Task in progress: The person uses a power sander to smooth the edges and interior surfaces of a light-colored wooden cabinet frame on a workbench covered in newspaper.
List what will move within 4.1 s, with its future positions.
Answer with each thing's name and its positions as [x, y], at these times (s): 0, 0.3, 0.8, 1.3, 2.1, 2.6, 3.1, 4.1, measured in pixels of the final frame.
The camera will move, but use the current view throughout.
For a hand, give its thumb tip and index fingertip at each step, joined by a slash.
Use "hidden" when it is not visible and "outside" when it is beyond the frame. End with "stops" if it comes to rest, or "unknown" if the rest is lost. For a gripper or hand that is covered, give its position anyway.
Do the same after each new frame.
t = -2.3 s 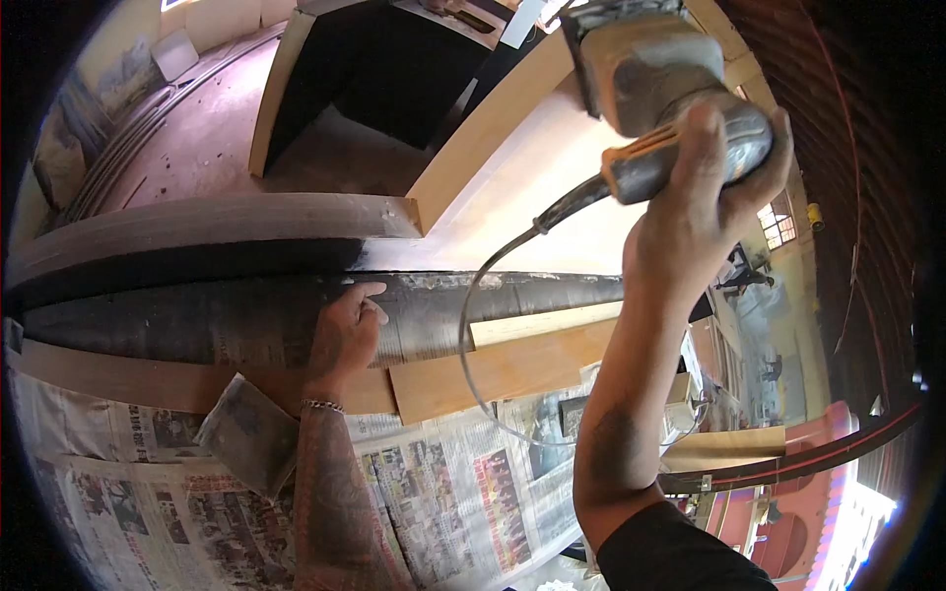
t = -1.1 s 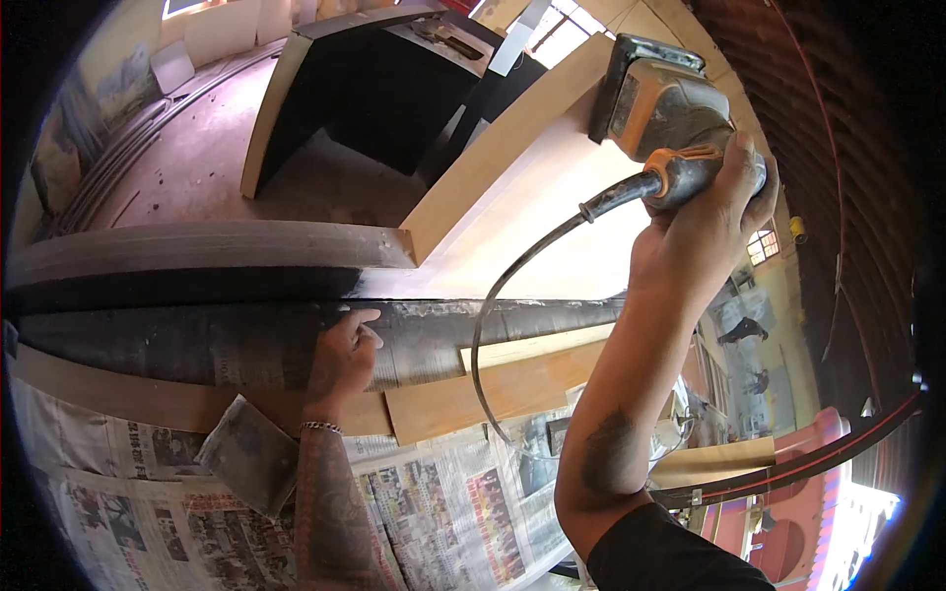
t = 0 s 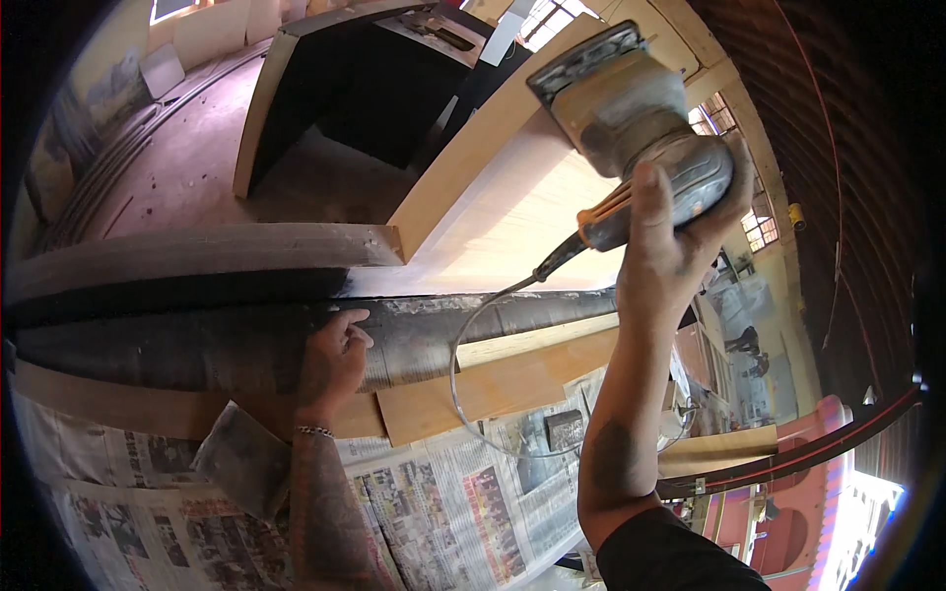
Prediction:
orange and gray corded power sander: [639, 136] [581, 169] [631, 149] [681, 129] [560, 202] [557, 209] [639, 168] [454, 295]
right hand: [649, 161]/[728, 138] [554, 223]/[666, 175] [639, 168]/[714, 151] [726, 136]/[754, 147] [522, 257]/[632, 214] [522, 258]/[628, 225] [639, 177]/[720, 170] [448, 313]/[505, 315]

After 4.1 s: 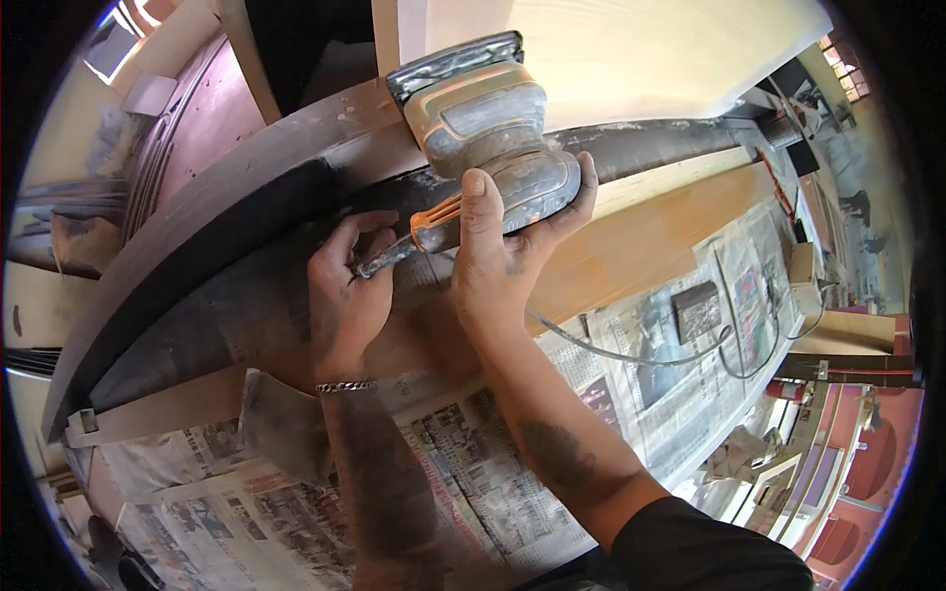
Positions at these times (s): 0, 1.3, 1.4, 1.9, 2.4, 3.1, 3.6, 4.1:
orange and gray corded power sander: [485, 139] [492, 156] [483, 160] [481, 156] [494, 153] [491, 153] [487, 152] [500, 150]
left hand: [389, 238]/[392, 216] [382, 215]/[372, 211] [381, 213]/[372, 208] [371, 202]/[365, 197] [371, 200]/[368, 191] [371, 208]/[369, 199] [375, 214]/[372, 207] [380, 221]/[378, 208]
right hand: [473, 170]/[583, 154] [522, 180]/[572, 168] [504, 182]/[570, 163] [506, 180]/[562, 159] [520, 174]/[571, 161] [502, 171]/[568, 163] [504, 176]/[561, 171] [526, 176]/[574, 171]

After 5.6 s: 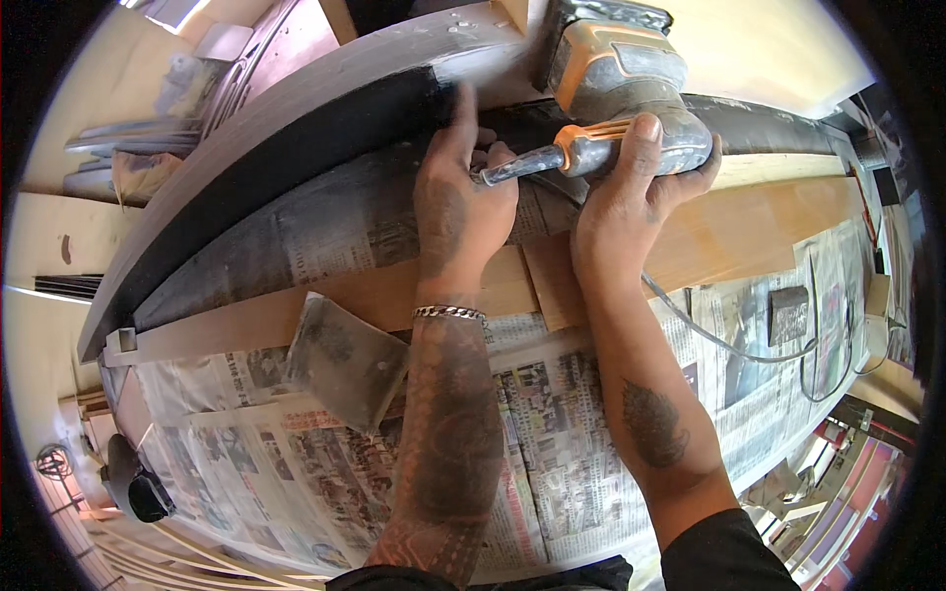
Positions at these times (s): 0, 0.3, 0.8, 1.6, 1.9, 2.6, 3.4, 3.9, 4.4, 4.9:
orange and gray corded power sander: [621, 95] [605, 96] [601, 101] [618, 117] [587, 108] [548, 108] [570, 105] [581, 105] [568, 101] [575, 100]
left hand: [503, 145]/[466, 71] [487, 136]/[454, 88] [474, 121]/[450, 104] [530, 194]/[532, 151] [542, 207]/[526, 149] [498, 211]/[478, 155] [516, 202]/[506, 145] [529, 201]/[514, 139] stops
right hand: [659, 116]/[698, 128] [629, 119]/[690, 126] [624, 123]/[670, 134] [648, 153]/[662, 136] [615, 140]/[638, 116] [582, 156]/[575, 121] [613, 130]/[641, 113] [632, 124]/[642, 110] [617, 135]/[638, 107] [635, 133]/[644, 113]

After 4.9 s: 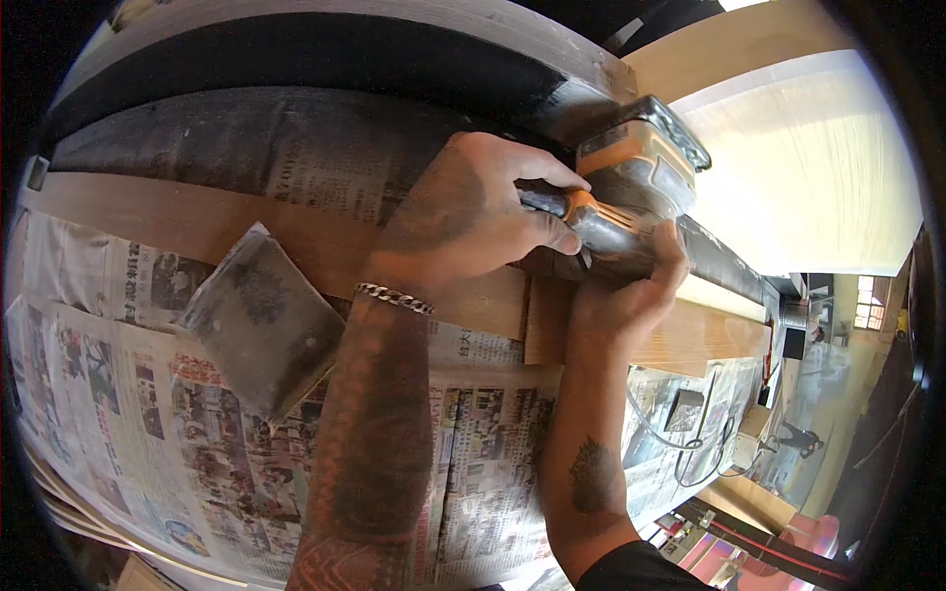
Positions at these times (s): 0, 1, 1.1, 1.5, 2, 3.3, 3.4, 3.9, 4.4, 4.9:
left hand: [560, 242]/[572, 180] [541, 238]/[557, 177] [544, 236]/[560, 176] [542, 237]/[558, 177] [552, 242]/[567, 183] [536, 241]/[550, 188] [535, 240]/[549, 188] [536, 239]/[552, 188] [556, 235]/[573, 183] [557, 232]/[575, 178]
right hand: [658, 229]/[665, 216] [645, 221]/[654, 202] [643, 225]/[654, 205] [622, 229]/[641, 206] [621, 240]/[647, 215] [642, 224]/[658, 208] [644, 224]/[657, 208] [650, 221]/[661, 207] [626, 236]/[650, 218] [648, 230]/[661, 214]

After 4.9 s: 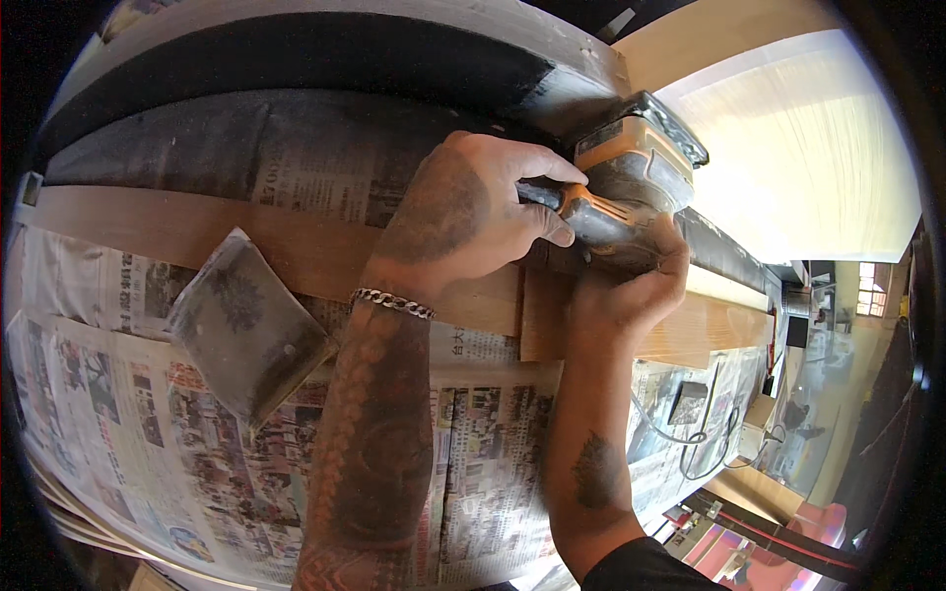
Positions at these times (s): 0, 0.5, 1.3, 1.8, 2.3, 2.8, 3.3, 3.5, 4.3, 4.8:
orange and gray corded power sander: [633, 177] [635, 176] [687, 219] [651, 193] [645, 182] [625, 178] [624, 167] [619, 174] [613, 173] [655, 186]
left hand: [549, 226]/[566, 170] [562, 234]/[577, 175] [594, 265]/[608, 212] [618, 291]/[621, 219] [600, 178]/[583, 209] [598, 177]/[585, 201] [625, 187]/[580, 184] [620, 194]/[575, 177] [611, 188]/[560, 179] [653, 207]/[604, 162]
right hand: [644, 222]/[657, 205] [640, 226]/[648, 211] [728, 284]/[713, 241] [696, 255]/[652, 207] [695, 233]/[640, 188] [672, 226]/[630, 181] [670, 217]/[623, 180] [667, 226]/[617, 204] [667, 221]/[610, 205] [679, 229]/[635, 213]

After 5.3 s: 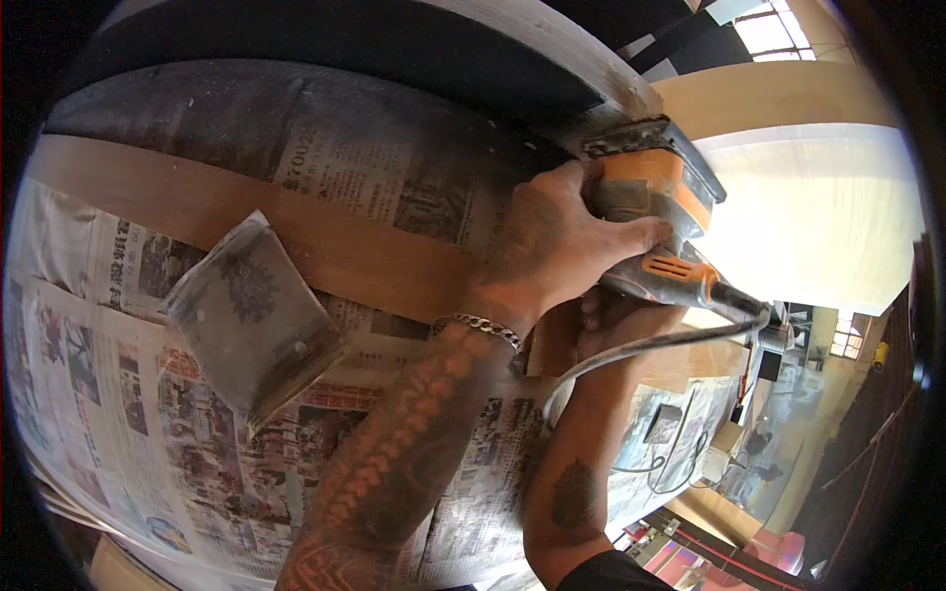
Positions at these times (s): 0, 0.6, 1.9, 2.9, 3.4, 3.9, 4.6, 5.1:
orange and gray corded power sander: [650, 210] [656, 205] [665, 202] [644, 195] [657, 196] [654, 199] [673, 193] [662, 195]
left hand: [679, 230]/[616, 187] [665, 216]/[608, 184] [672, 223]/[635, 175] [656, 209]/[595, 174] [668, 209]/[609, 171] [674, 210]/[619, 172] [678, 193]/[619, 165] [671, 196]/[617, 169]
right hand: [695, 268]/[640, 246] [676, 268]/[645, 257] [699, 275]/[652, 254] [669, 274]/[639, 260] [642, 280]/[647, 270] [662, 285]/[651, 272] [681, 285]/[655, 257] [654, 284]/[648, 265]

